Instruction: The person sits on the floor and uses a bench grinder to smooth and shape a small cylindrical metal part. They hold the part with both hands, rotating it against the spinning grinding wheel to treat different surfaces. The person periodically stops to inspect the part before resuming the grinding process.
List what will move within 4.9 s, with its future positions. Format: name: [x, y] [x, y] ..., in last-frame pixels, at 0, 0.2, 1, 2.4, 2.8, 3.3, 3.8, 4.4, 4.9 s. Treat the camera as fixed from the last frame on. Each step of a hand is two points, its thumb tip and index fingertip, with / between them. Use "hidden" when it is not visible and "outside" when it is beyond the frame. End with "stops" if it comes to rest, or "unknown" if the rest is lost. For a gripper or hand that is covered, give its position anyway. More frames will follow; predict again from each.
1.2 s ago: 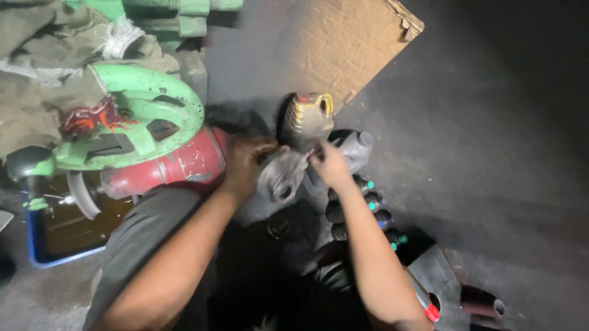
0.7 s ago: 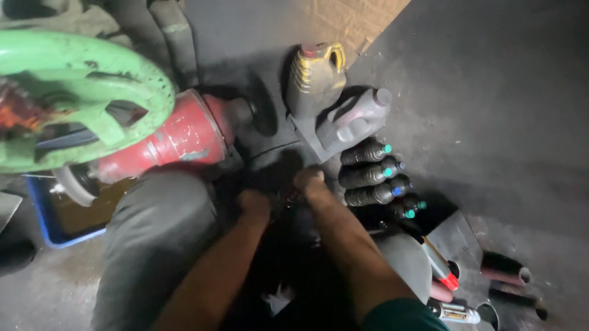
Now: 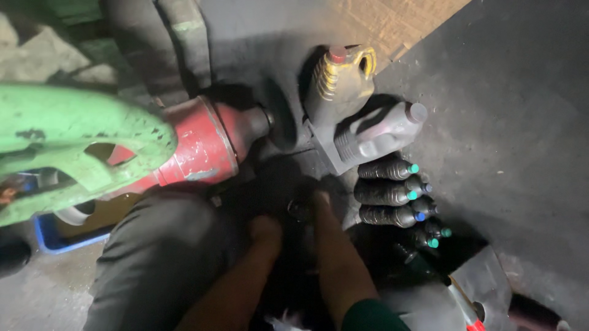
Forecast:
left hand: [284, 222]/[269, 232] [293, 206]/[276, 220] [308, 162]/[311, 163] [308, 163]/[312, 163] [316, 161]/[320, 161] [312, 162]/[315, 165] [312, 162]/[316, 163] [311, 157]/[316, 159] [318, 160]/[322, 161]
right hand: [308, 211]/[312, 203] [310, 204]/[314, 193] [320, 164]/[315, 162] [309, 164]/[307, 154] [321, 158]/[316, 154] [317, 161]/[314, 154] [319, 158]/[316, 155] [312, 158]/[311, 154] [321, 154]/[318, 151]

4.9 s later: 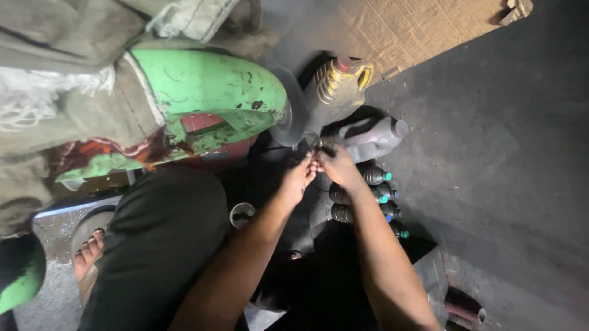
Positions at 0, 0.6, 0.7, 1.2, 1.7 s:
left hand: [310, 156]/[314, 157] [298, 153]/[302, 158] [294, 154]/[299, 158] [316, 159]/[316, 158] [300, 153]/[307, 157]
right hand: [320, 151]/[316, 147] [307, 156]/[309, 150] [305, 156]/[305, 153] [329, 157]/[322, 147] [311, 150]/[307, 141]

